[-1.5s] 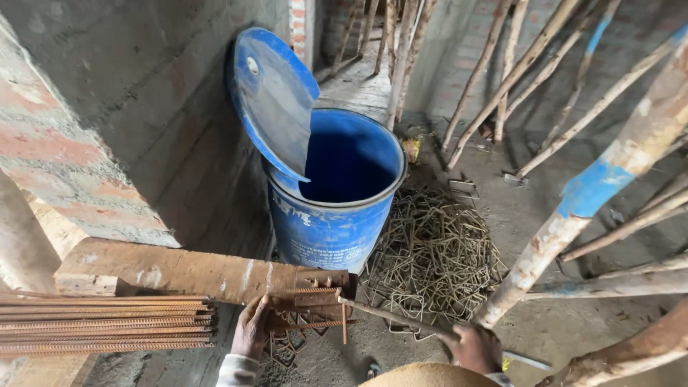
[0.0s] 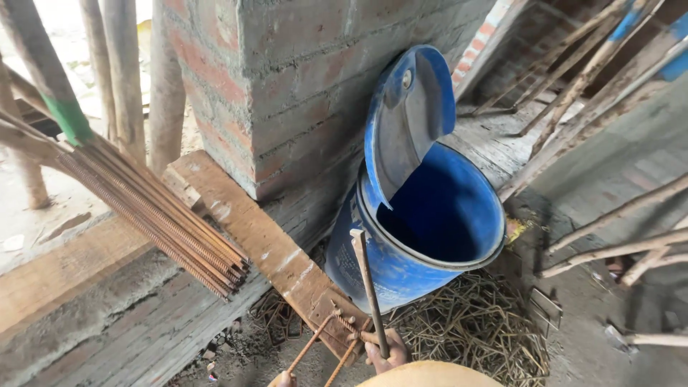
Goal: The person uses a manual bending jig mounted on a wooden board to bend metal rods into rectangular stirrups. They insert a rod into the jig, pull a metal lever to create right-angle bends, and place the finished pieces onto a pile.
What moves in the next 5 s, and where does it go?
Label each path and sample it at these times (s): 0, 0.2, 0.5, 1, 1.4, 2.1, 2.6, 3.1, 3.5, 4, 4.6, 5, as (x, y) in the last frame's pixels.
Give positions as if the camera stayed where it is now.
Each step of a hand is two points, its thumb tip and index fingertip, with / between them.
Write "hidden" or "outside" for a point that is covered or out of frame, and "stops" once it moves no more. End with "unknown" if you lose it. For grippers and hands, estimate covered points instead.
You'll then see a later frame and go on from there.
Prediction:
long metal bending lever: (372, 296) (380, 296) (374, 294) (376, 296) (481, 345) (452, 288) (451, 307) (456, 320) outside outside outside (379, 310)
bent rusty rebar stirrup: hidden hidden hidden (330, 362) (321, 368) (323, 377) (318, 378) (318, 353) (320, 343) (327, 353) (313, 355) (316, 353)
right hand: (368, 344)/(365, 335) (373, 345)/(370, 336) (370, 342)/(367, 334) (379, 348)/(377, 344) (469, 346)/(489, 354) (451, 297)/(459, 279) (457, 312)/(462, 300) (526, 323)/(521, 308) outside outside outside (378, 342)/(373, 326)

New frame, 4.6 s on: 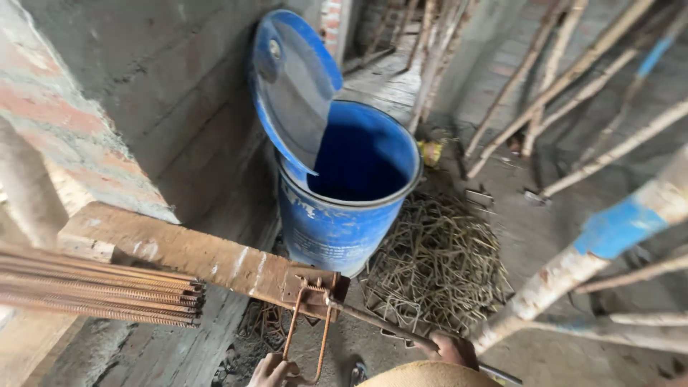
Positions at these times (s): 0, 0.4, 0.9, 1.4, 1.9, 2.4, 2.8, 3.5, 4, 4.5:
long metal bending lever: (417, 340) (338, 260) (334, 266) (341, 271) (429, 245) (389, 205) (406, 223) (449, 310) (414, 378) (408, 338)
bent rusty rebar stirrup: (307, 334) (305, 328) (300, 305) (304, 304) (303, 304) (309, 307) (310, 314) (294, 302) (300, 297) (288, 318)
left hand: (297, 374)/(295, 364) (294, 368)/(288, 364) (256, 312)/(270, 313) (259, 300)/(276, 306) (256, 293)/(273, 301) (261, 297)/(276, 300) (260, 304)/(273, 306) (255, 290)/(263, 287) (259, 289)/(264, 287) (251, 323)/(260, 319)
right hand: (415, 341)/(421, 339) (349, 286)/(339, 275) (343, 293)/(338, 287) (355, 296)/(351, 288) (415, 256)/(429, 252) (389, 222)/(395, 200) (410, 225)/(410, 211) (523, 328)/(538, 324) outside (448, 373)/(449, 357)

